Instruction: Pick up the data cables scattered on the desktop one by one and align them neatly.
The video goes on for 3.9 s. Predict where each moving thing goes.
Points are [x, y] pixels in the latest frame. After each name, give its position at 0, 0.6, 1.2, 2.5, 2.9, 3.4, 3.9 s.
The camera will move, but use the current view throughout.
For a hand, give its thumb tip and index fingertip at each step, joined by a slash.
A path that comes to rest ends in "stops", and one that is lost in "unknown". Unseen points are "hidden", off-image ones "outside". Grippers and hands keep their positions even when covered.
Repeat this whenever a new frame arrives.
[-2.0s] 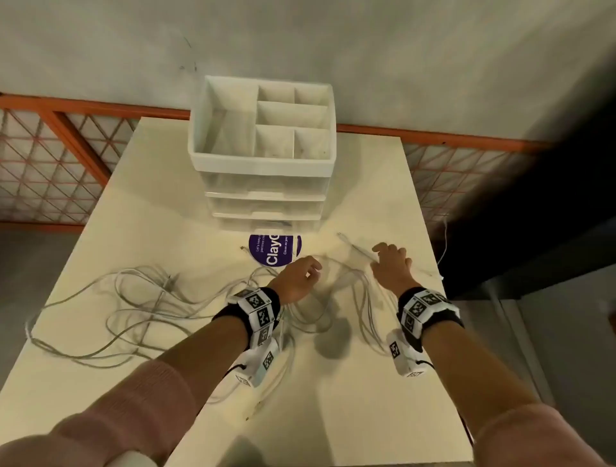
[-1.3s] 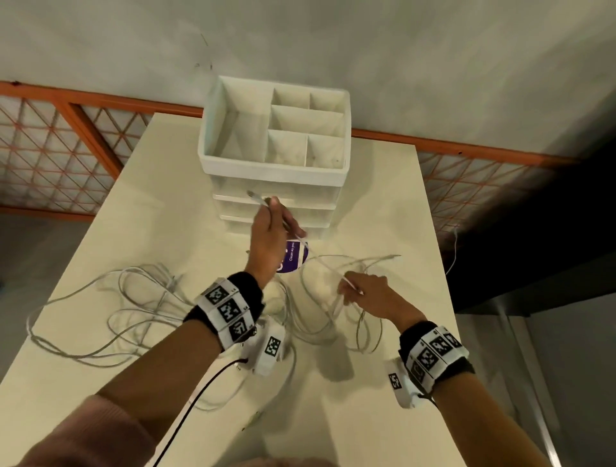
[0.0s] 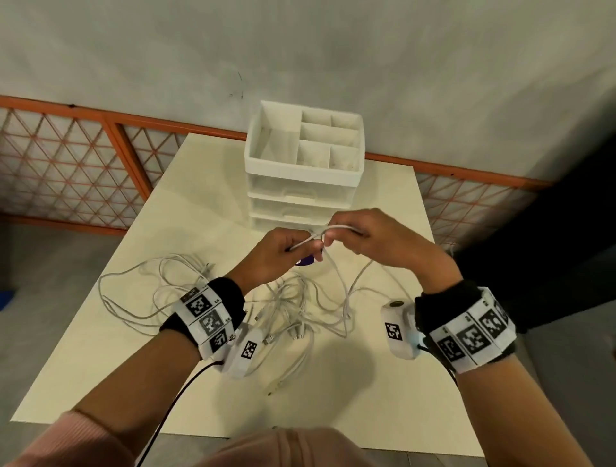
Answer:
bunch of white data cables: [298, 294] [296, 298] [291, 303] [284, 303] [295, 295] [303, 309] [297, 285]
left hand: [322, 243]/[323, 258] [313, 213]/[309, 232] [285, 233]/[261, 260] [264, 260]/[269, 286] [300, 224]/[319, 242] [329, 252]/[336, 278] [295, 188]/[303, 216]
right hand: [327, 229]/[326, 243] [352, 254]/[349, 266] [394, 230]/[384, 234] [332, 230]/[326, 231] [316, 285]/[317, 283] [329, 233]/[329, 227] [300, 300]/[304, 305]

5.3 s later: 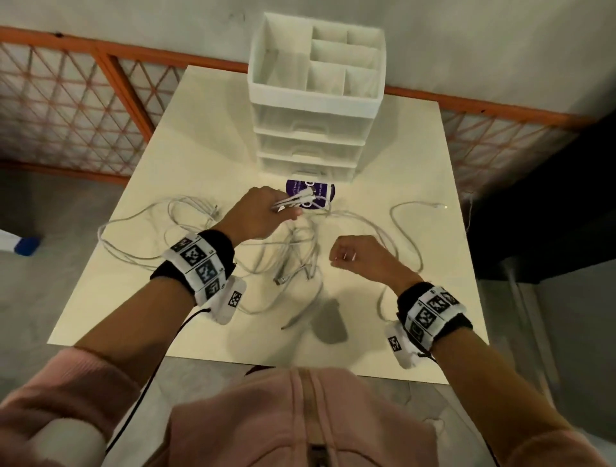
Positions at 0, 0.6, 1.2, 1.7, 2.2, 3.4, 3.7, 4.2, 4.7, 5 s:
bunch of white data cables: [294, 246] [294, 245] [318, 230] [304, 228] [302, 220] [307, 224] [311, 220] [324, 240] [330, 238] [331, 240]
left hand: [300, 210]/[292, 219] [289, 190]/[285, 220] [326, 189]/[330, 211] [301, 133]/[316, 162] [248, 81]/[274, 109] [322, 133]/[322, 142] [308, 150]/[306, 156] [344, 184]/[340, 185] [338, 159]/[342, 186] [350, 173]/[343, 193]
right hand: [333, 265]/[333, 260] [323, 249]/[324, 244] [324, 199]/[331, 204] [328, 208]/[321, 216] [351, 219]/[366, 237] [351, 219]/[350, 228] [423, 77]/[427, 83] [371, 115]/[370, 122] [351, 147]/[370, 150] [340, 177]/[356, 171]

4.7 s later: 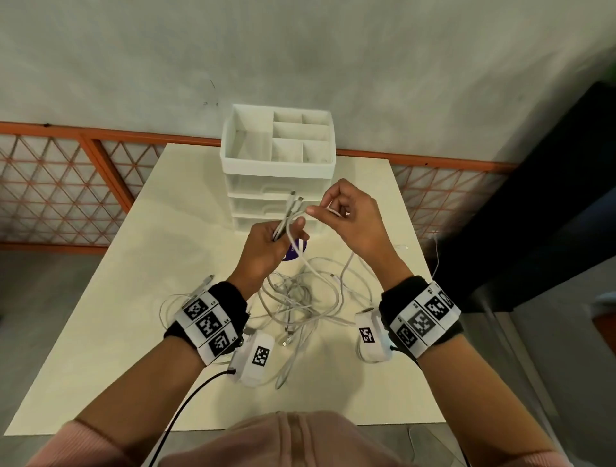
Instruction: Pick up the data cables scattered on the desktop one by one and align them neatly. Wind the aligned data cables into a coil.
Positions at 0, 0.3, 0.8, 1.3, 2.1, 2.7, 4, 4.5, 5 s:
bunch of white data cables: [300, 284] [301, 287] [298, 274] [288, 284] [293, 267] [305, 198] [298, 208] [286, 209] [293, 204]
left hand: [300, 216]/[307, 238] [311, 227]/[308, 244] [252, 190]/[254, 206] [269, 205]/[263, 217] [278, 216]/[270, 220] [237, 159]/[240, 180] [277, 176]/[273, 183] [248, 175]/[246, 192] [271, 166]/[268, 179]
right hand: [309, 206]/[325, 207] [303, 230]/[316, 224] [353, 239]/[348, 250] [395, 253]/[367, 246] [315, 237]/[327, 249] [348, 251]/[357, 256] [350, 280]/[346, 268] [393, 273]/[383, 267] [356, 287]/[355, 275]

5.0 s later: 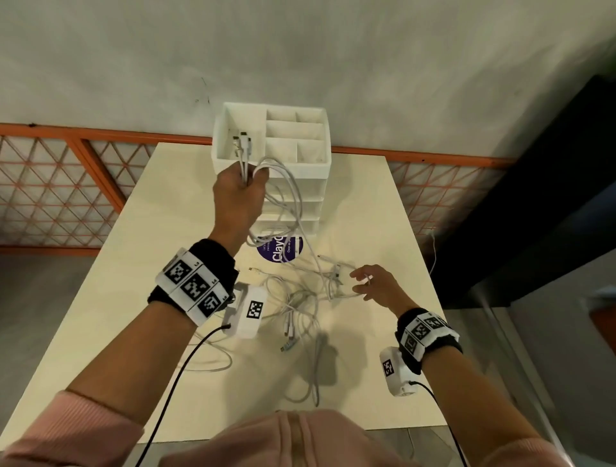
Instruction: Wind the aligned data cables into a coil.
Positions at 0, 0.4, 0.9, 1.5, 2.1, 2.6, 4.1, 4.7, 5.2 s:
bunch of white data cables: [287, 207] [295, 188] [287, 201] [279, 209] [283, 221] [330, 239] [315, 185] [308, 169] [298, 212]
left hand: [264, 168]/[260, 182] [271, 141]/[267, 153] [268, 163]/[264, 177] [260, 174]/[258, 190] [272, 190]/[265, 204] [334, 203]/[326, 208] [298, 182]/[299, 194] [245, 181]/[250, 194] [250, 193]/[228, 186]
right hand: [353, 289]/[352, 277] [359, 308]/[362, 285] [327, 309]/[316, 307] [351, 234]/[351, 251] [372, 292]/[372, 282] [351, 214]/[348, 209] [330, 229]/[340, 229] [388, 183]/[392, 192] [359, 187]/[365, 192]

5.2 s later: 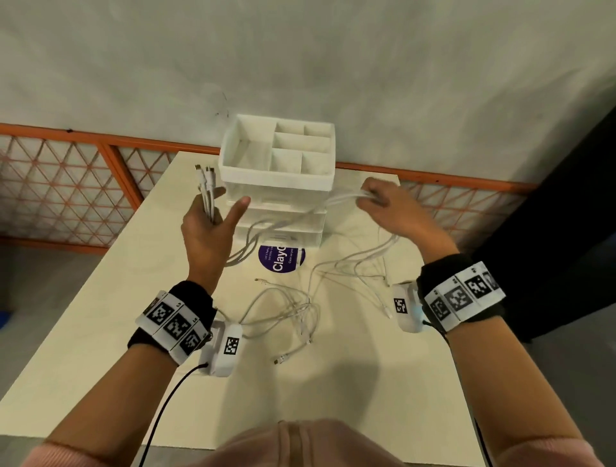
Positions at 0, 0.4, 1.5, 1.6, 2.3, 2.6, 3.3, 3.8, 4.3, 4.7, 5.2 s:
bunch of white data cables: [294, 220] [311, 236] [272, 184] [267, 191] [271, 205] [275, 204] [293, 225] [268, 198] [284, 251] [290, 255] [286, 284]
left hand: [246, 198]/[226, 190] [301, 210]/[298, 217] [223, 189]/[219, 204] [222, 186]/[220, 196] [227, 183]/[236, 188] [227, 183]/[235, 189] [268, 196]/[265, 207] [228, 194]/[224, 209] [258, 228]/[244, 245] [265, 234]/[259, 241] [273, 226]/[282, 248]
right hand: [357, 199]/[363, 204] [334, 227]/[327, 230] [354, 202]/[357, 206] [344, 233]/[349, 235] [336, 249]/[333, 251] [352, 245]/[354, 249] [297, 281]/[295, 243] [333, 224]/[343, 237] [319, 281]/[323, 271] [314, 319]/[309, 312] [281, 221]/[285, 215]

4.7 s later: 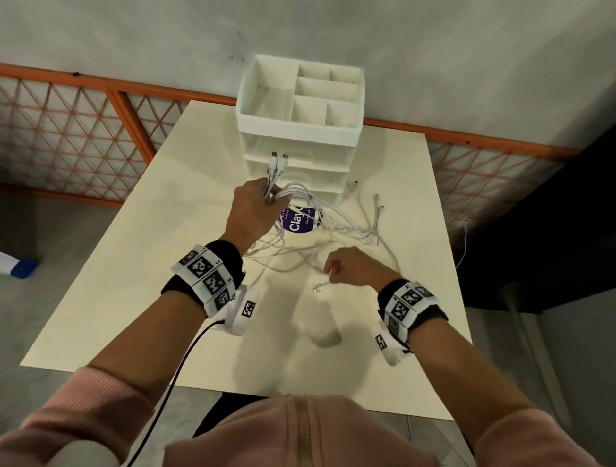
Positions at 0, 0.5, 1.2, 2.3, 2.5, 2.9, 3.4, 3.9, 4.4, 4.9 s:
bunch of white data cables: [310, 214] [309, 243] [286, 237] [293, 172] [291, 183] [298, 225] [319, 215] [287, 151] [273, 146] [268, 166]
left hand: [286, 191]/[279, 198] [297, 181]/[304, 206] [255, 127]/[258, 167] [243, 177]/[236, 196] [224, 187]/[216, 203] [271, 203]/[254, 167] [325, 213]/[330, 190] [240, 119]/[246, 120] [199, 158]/[203, 164] [199, 160]/[202, 164]
right hand: [332, 280]/[327, 273] [306, 175]/[310, 169] [281, 256]/[293, 259] [340, 209]/[356, 212] [351, 208]/[364, 212] [336, 154]/[355, 195] [320, 154]/[324, 198] [337, 247]/[348, 260] [365, 183]/[374, 202] [370, 220]/[371, 236]

